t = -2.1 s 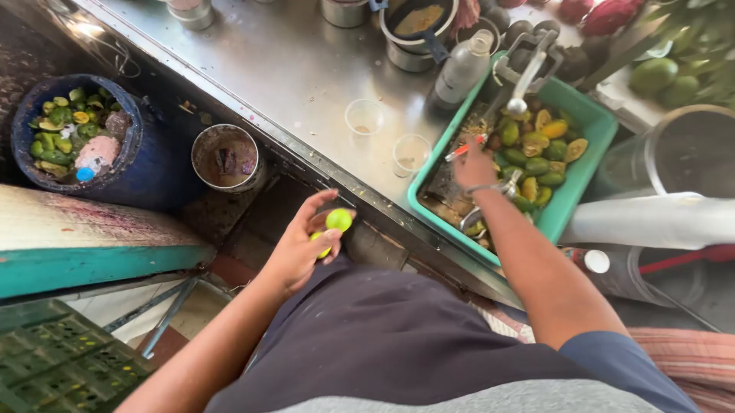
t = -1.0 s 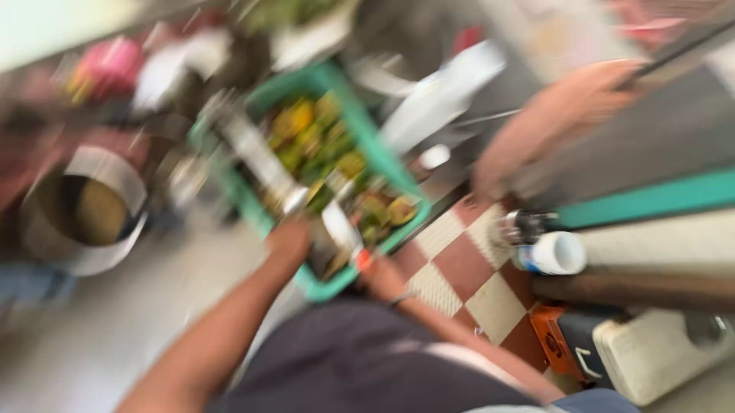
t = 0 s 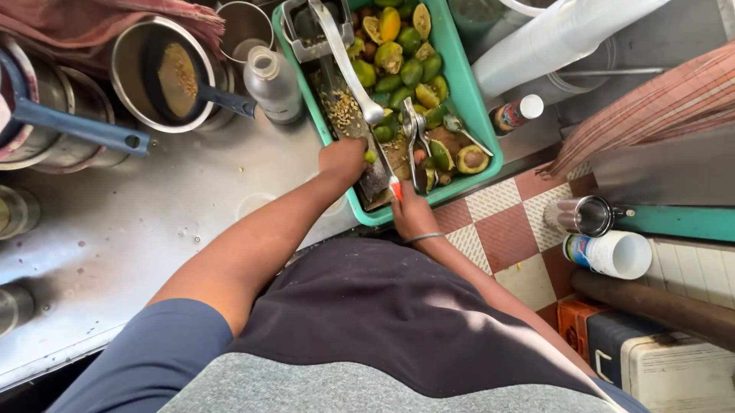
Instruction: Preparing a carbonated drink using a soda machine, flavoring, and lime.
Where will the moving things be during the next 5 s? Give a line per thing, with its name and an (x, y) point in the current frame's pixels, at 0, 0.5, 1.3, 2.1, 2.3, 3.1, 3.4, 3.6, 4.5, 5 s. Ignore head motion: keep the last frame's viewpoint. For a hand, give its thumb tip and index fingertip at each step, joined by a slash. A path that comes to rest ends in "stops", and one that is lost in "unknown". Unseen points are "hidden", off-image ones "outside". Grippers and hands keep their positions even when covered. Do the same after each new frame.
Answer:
orange-handled knife: (389, 174) (380, 164) (392, 191) (437, 149) (424, 149) (423, 173) (411, 176) (389, 171) (383, 182) (406, 143)
handful of limes: (370, 156) (370, 159) (374, 156) (384, 164) (400, 163) (378, 159) (372, 159) (372, 157) (372, 154) (367, 173)
left hand: (367, 169)/(360, 154) (360, 162)/(362, 158) (369, 163)/(366, 146) (388, 178)/(390, 148) (395, 187)/(407, 151) (371, 168)/(382, 147) (368, 170)/(375, 150) (371, 168)/(368, 148) (368, 161)/(364, 147) (367, 177)/(361, 167)
right hand: (394, 198)/(399, 185) (383, 185)/(391, 179) (402, 215)/(409, 211) (410, 165)/(417, 157) (418, 158)/(404, 150) (407, 190)/(409, 189) (406, 195)/(408, 197) (390, 189)/(397, 185) (391, 205)/(397, 193) (396, 160)/(411, 145)

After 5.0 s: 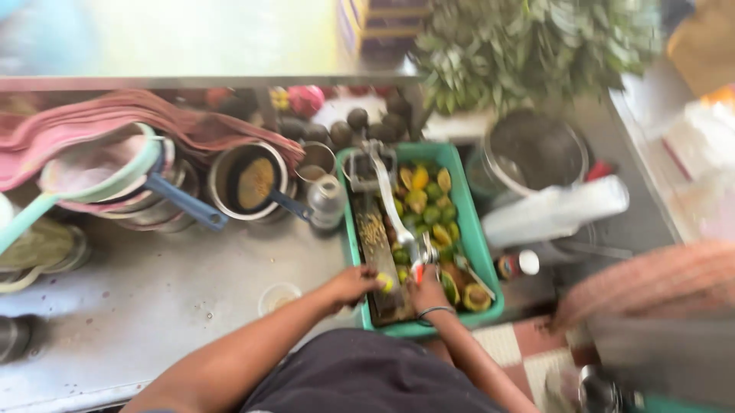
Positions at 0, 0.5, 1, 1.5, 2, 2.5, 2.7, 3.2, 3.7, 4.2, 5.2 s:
orange-handled knife: (419, 266) (426, 203) stops
metal handheld lime squeezer: (426, 252) (429, 267) (416, 264) (402, 255) (405, 250) (450, 218) (461, 239) (500, 280) (487, 282) (427, 254) (516, 282)
handful of limes: (384, 282) (341, 319) (359, 331) (360, 325) (355, 321) (349, 314) (382, 305) (415, 296) (454, 286) hidden hidden
lime half: hidden hidden hidden hidden hidden hidden hidden (501, 271) (488, 281) (471, 277) (471, 277)
left hand: (384, 285)/(379, 276) (339, 316)/(341, 313) (358, 326)/(358, 323) (359, 321)/(357, 318) (355, 317)/(351, 315) (335, 305)/(351, 296) (377, 300)/(382, 292) (489, 277)/(488, 263) (469, 279)/(470, 274) (319, 230)/(325, 239) unknown
right hand: (409, 278)/(424, 268) (419, 267)/(435, 259) (402, 254)/(405, 254) (397, 262)/(399, 258) (393, 251)/(397, 251) (452, 239)/(450, 246) (456, 254)/(461, 264) (510, 266)/(488, 291) (494, 267)/(478, 297) (447, 268)/(444, 259) outside

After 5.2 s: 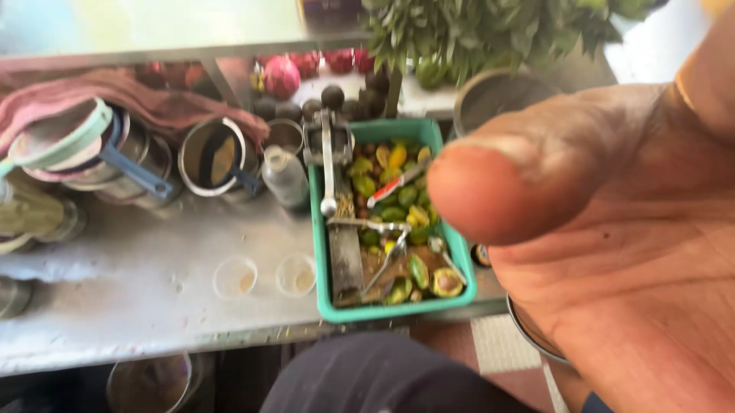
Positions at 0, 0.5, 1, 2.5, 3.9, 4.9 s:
metal handheld lime squeezer: (390, 241) (390, 241) (373, 230) (382, 273) (336, 279) (329, 272)
lime half: (390, 247) (390, 247) hidden (381, 263) hidden hidden
right hand: (613, 135)/(571, 87) (525, 96)/(493, 50) (382, 261)/(384, 211) (390, 259)/(394, 248) (345, 333)/(321, 313) (310, 290)/(315, 290)

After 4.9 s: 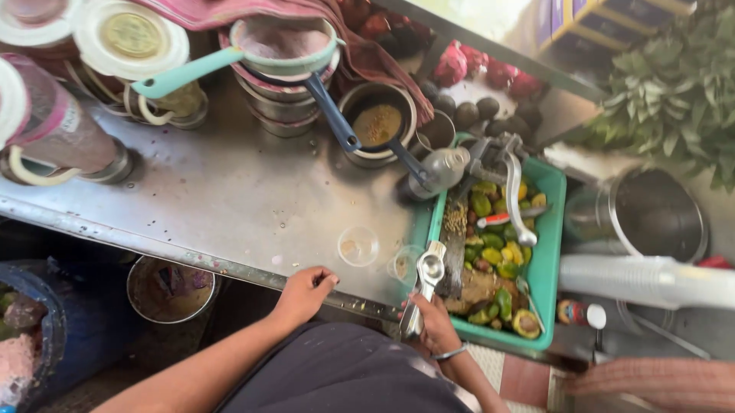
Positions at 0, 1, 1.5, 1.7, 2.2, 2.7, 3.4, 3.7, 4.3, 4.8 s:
metal handheld lime squeezer: (425, 281) (428, 284) (507, 260) (539, 262) (544, 249) (495, 235) (438, 209) (429, 207) (411, 214) (403, 254)
lime half: hidden hidden hidden hidden (530, 302) (522, 268) (446, 233) (433, 224) (404, 217) hidden
left hand: (334, 280)/(333, 282) (377, 278)/(373, 275) (448, 263)/(438, 260) (476, 273)/(461, 268) (537, 300)/(535, 308) (492, 296)/(491, 307) (436, 274)/(431, 289) (421, 271)/(415, 287) (399, 265)/(392, 288) (380, 274)/(380, 254)
right hand: (413, 295)/(411, 294) (422, 285)/(417, 291) (519, 303)/(518, 298) (595, 313)/(557, 312) (542, 292)/(523, 287) (519, 279)/(538, 265) (450, 246)/(459, 222) (433, 240)/(445, 223) (623, 236)/(545, 178) (387, 289)/(376, 282)

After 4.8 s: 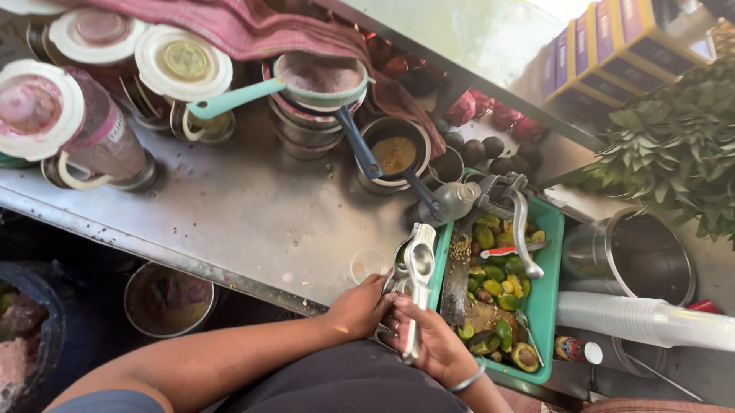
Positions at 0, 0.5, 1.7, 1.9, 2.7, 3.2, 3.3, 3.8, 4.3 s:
metal handheld lime squeezer: (416, 275) (382, 281) (381, 280) (384, 279) (517, 348) (537, 311) (540, 301) (512, 291) (475, 293)
lime half: (465, 331) (465, 331) (465, 331) (465, 331) (465, 331) (465, 331) (465, 331) (465, 331) (512, 322)
left hand: (393, 293)/(392, 275) (385, 338)/(369, 298) (377, 344)/(374, 308) (378, 340)/(373, 304) (360, 320)/(360, 315) (490, 323)/(476, 312) (490, 299)/(481, 289) (478, 313)/(468, 330) (449, 319)/(444, 339)
right hand: (400, 308)/(389, 301) (371, 300)/(365, 301) (368, 292)/(366, 305) (369, 291)/(367, 304) (502, 358)/(492, 350) (529, 349)/(515, 330) (545, 355)/(533, 348) (489, 338)/(488, 319) (513, 335)/(518, 319)

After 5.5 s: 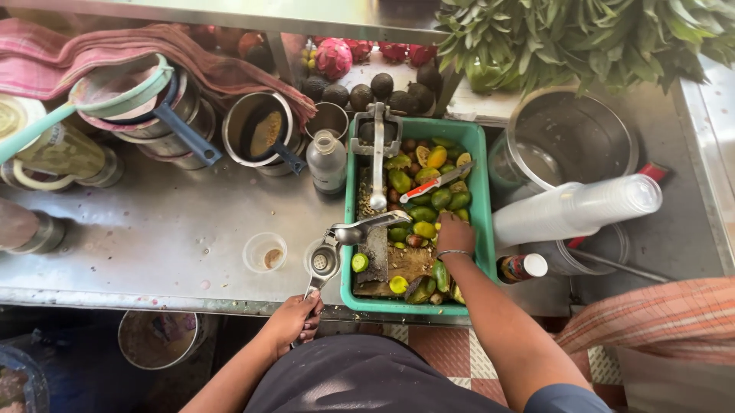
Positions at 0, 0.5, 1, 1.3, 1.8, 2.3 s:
metal handheld lime squeezer: (330, 250) (351, 248) (366, 246) (388, 244) (440, 257) (428, 255)
left hand: (317, 291)/(315, 313) (330, 282)/(324, 303) (338, 281)/(330, 300) (363, 273)/(354, 290) (392, 258)/(379, 247) (325, 159)/(334, 144)
right hand: (447, 226)/(444, 221) (386, 292)/(389, 282) (496, 251)/(473, 245) (450, 275)/(428, 275) (433, 264)/(431, 268) (483, 291)/(478, 283)

